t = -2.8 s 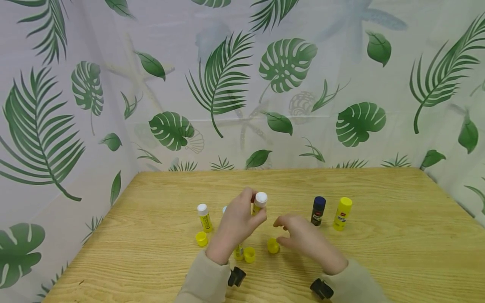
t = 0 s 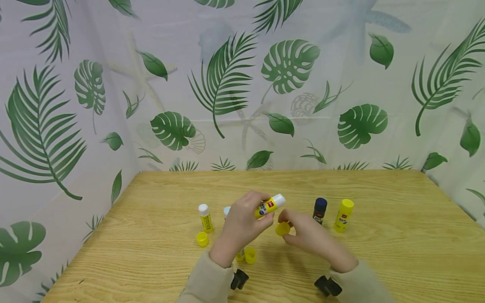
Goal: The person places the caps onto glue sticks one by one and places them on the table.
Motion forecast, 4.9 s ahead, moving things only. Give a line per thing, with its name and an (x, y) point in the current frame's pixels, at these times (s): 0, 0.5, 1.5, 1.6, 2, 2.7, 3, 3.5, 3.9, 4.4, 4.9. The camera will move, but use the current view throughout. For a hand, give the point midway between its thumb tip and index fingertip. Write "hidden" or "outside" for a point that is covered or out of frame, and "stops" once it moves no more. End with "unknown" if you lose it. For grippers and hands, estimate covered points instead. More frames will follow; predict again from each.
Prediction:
yellow glue stick: (268, 207) (271, 210) (273, 212) (273, 212) (273, 212) (275, 214) (276, 214) (278, 215) (277, 215) (276, 210) (286, 216)
yellow glue stick cap: (283, 228) (291, 214) (295, 207) (295, 206) (296, 206) (294, 208) (293, 209) (292, 211) (291, 210) (289, 201) (293, 201)
left hand: (276, 202) (279, 205) (281, 206) (281, 206) (282, 207) (284, 209) (285, 210) (287, 211) (286, 210) (285, 206) (280, 207)
right hand: (285, 223) (292, 211) (295, 203) stops

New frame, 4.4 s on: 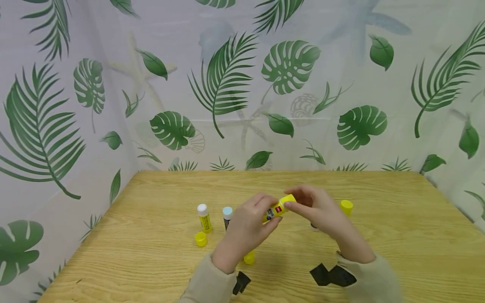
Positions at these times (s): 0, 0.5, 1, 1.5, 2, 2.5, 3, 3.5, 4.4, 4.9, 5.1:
yellow glue stick: (276, 210) (286, 216) (294, 216) stops
yellow glue stick: (240, 257) (240, 257) (240, 257) (240, 257) (240, 257) (240, 257) (240, 257) (240, 257) (239, 248) (242, 223) (242, 215)
left hand: (284, 206) (279, 207) (280, 213) (281, 215) (280, 217) (277, 217) (266, 226) (259, 230) (249, 233) (250, 215) (249, 208)
right hand: (288, 195) (291, 196) (295, 197) (294, 200) (294, 200) (295, 200) (300, 194) (298, 195) (277, 210) (269, 221) (266, 226)

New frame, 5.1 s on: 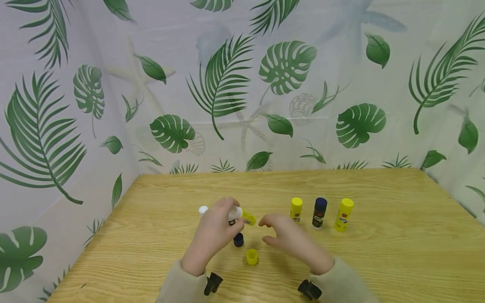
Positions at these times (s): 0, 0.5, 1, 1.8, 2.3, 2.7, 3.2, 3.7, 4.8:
yellow glue stick: (242, 215) (241, 213) (241, 212) (241, 211) (241, 210) (241, 211) (245, 211) (252, 213) (256, 217)
yellow glue stick cap: (252, 257) (252, 257) (252, 257) (257, 265) (264, 245) (272, 230) (276, 216) (275, 212) (275, 210)
left hand: (249, 209) (249, 206) (252, 202) (251, 207) (255, 204) (254, 203) (257, 203) (261, 209) (265, 214)
right hand: (267, 226) (259, 243) (258, 251) (261, 259) (265, 241) (271, 226) (275, 212) (275, 208) (276, 207)

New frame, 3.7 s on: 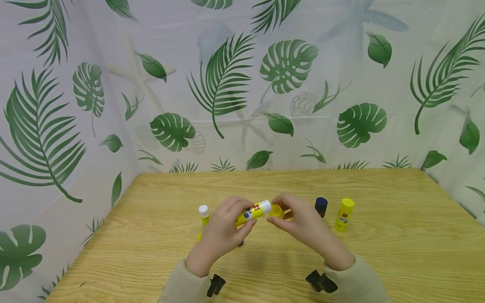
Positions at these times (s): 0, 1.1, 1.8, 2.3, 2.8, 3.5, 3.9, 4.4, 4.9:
yellow glue stick: (252, 213) (256, 216) (257, 221) (256, 221) (260, 214) (261, 207) (265, 208) (268, 216) (270, 221)
yellow glue stick cap: (276, 211) (275, 210) (274, 214) (272, 216) (274, 203) (274, 194) (272, 195) (270, 202) (270, 207)
left hand: (261, 209) (265, 213) (268, 216) (267, 216) (272, 211) (271, 205) (265, 204) stops
right hand: (275, 208) (277, 206) (276, 210) (275, 211) (276, 199) (275, 192) (272, 193) (270, 200) (271, 202)

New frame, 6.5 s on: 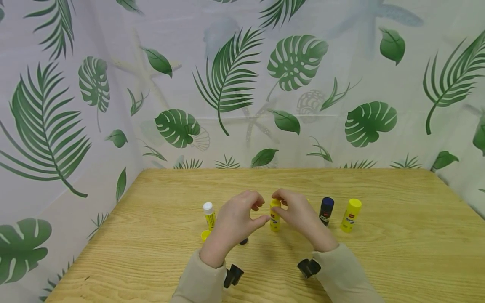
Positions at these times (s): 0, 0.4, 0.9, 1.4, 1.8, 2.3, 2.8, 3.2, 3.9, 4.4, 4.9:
black glue stick: hidden hidden (236, 220) (236, 220) (236, 220) (236, 219) (236, 219) (235, 209) (229, 191) (234, 191) (238, 190)
left hand: (272, 207) (264, 206) (255, 203) (249, 204) (249, 206) (245, 212) (243, 211) (244, 205) (240, 184) (244, 183) (250, 182)
right hand: (276, 200) (277, 197) (273, 200) (270, 203) (268, 205) (264, 209) (261, 212) (258, 215) (245, 220) (247, 229) (248, 236)

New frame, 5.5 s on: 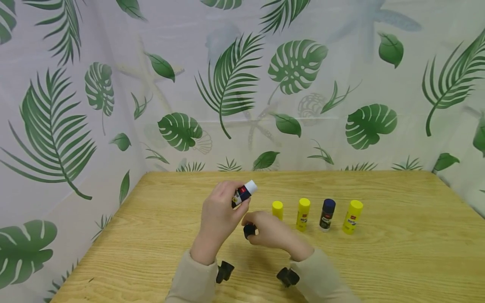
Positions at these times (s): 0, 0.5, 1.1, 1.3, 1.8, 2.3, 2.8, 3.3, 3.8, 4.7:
black glue stick: (242, 194) (246, 197) (254, 204) (255, 204) (255, 205) (254, 208) (256, 209) (254, 208) (259, 213) (249, 201)
dark blue glue stick cap: (249, 231) (270, 205) (274, 201) (277, 199) (280, 198) (275, 201) (277, 199) (275, 198) (266, 200) (249, 186)
left hand: (253, 189) (256, 193) (265, 199) (265, 200) (265, 202) (268, 205) (269, 204) (268, 202) (270, 204) (259, 191)
right hand: (253, 225) (271, 202) (273, 199) (276, 197) (282, 197) (277, 199) (280, 195) (279, 191) (270, 197) (274, 194)

